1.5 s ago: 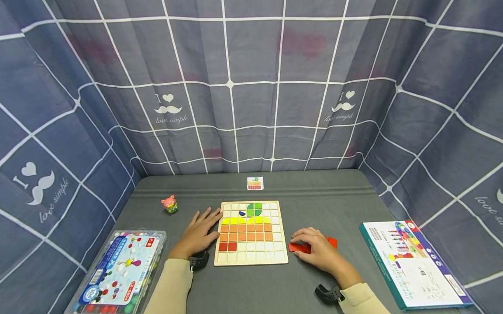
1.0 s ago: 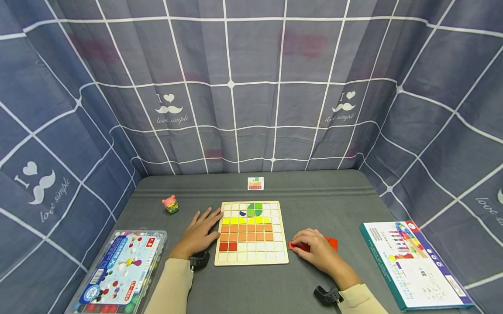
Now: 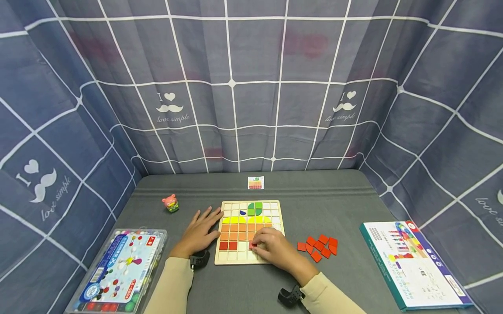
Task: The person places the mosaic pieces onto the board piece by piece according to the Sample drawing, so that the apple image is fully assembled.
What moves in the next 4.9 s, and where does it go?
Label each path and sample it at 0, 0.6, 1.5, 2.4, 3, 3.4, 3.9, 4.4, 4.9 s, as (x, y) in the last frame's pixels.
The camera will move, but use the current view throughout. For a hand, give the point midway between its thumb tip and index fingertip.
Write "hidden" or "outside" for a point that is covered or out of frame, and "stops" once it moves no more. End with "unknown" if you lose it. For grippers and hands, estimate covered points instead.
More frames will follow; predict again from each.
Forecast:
red square tile: (252, 246) (242, 245) stops
red square tile: (302, 247) (302, 247) (302, 247) (302, 247) (300, 245) (294, 241) (266, 246) (250, 245) (251, 245)
right hand: (250, 250) (239, 252) (273, 239) (301, 251) (301, 249) (294, 247) (266, 251) (249, 251) (250, 251)

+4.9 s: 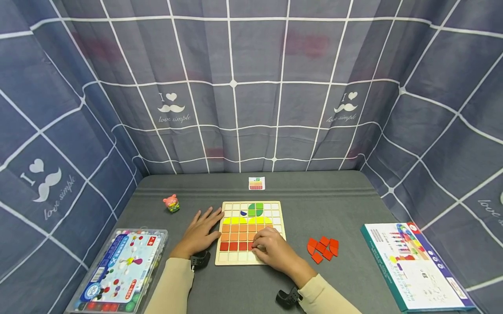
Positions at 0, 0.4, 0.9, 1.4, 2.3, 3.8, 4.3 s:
red square tile: (312, 242) (312, 242) (312, 242) (312, 242) (311, 241) (262, 245) (261, 245)
right hand: (251, 252) (254, 251) (278, 249) (313, 245) (311, 245) (262, 251) (260, 252)

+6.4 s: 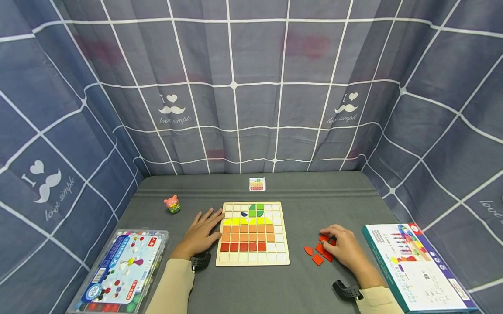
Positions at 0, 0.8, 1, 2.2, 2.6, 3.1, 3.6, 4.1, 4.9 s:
red square tile: (324, 239) (288, 232) (282, 237) (271, 246) stops
red quarter-circle tile: (309, 250) (309, 250) (309, 250) (309, 250) (309, 250) (309, 250) (308, 251) (305, 248) (233, 255)
right hand: (321, 240) (285, 236) (278, 240) (270, 248) (294, 236) (307, 245) (307, 254) (303, 252) (228, 261)

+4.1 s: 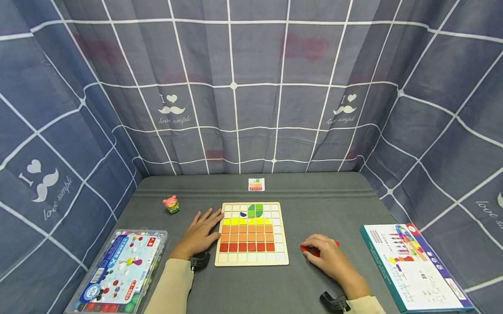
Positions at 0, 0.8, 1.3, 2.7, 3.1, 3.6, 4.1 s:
red quarter-circle tile: (304, 249) (233, 255) (222, 256) stops
red square tile: (318, 249) (318, 249) (318, 249) (318, 250) (311, 246) (261, 247) (233, 256)
right hand: (302, 252) (228, 261) (217, 264) (317, 253) (309, 250) (259, 250) (229, 265)

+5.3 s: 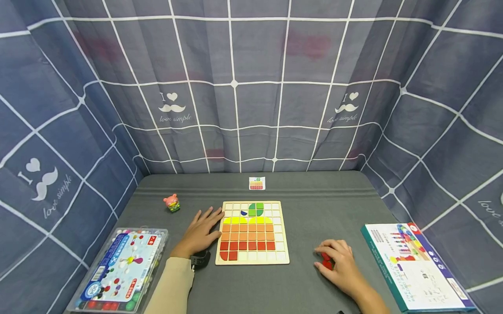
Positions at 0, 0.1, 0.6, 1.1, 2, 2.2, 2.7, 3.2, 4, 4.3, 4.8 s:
red square tile: (327, 265) (327, 265) (319, 266) (271, 251) (242, 255) stops
red square tile: (325, 256) (325, 256) (325, 256) (325, 256) (325, 256) (325, 256) (325, 256) (319, 254) (254, 255) stops
right hand: (314, 262) (319, 266) (316, 271) (271, 258) (240, 263) (249, 258) (307, 258) (318, 259) (250, 261) (248, 261) (260, 257)

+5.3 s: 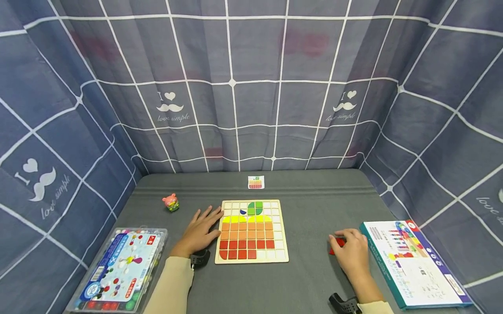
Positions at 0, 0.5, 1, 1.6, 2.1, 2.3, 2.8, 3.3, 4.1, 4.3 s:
red square tile: (340, 242) (338, 242) (287, 244) (262, 252) stops
red quarter-circle tile: (332, 251) (332, 251) (332, 251) (332, 251) (332, 251) (332, 251) (333, 251) (334, 251) (329, 249) (322, 250)
right hand: (331, 239) (336, 245) (284, 249) (259, 260) (257, 262) (262, 259) (308, 248) (330, 255) (325, 252) (321, 253)

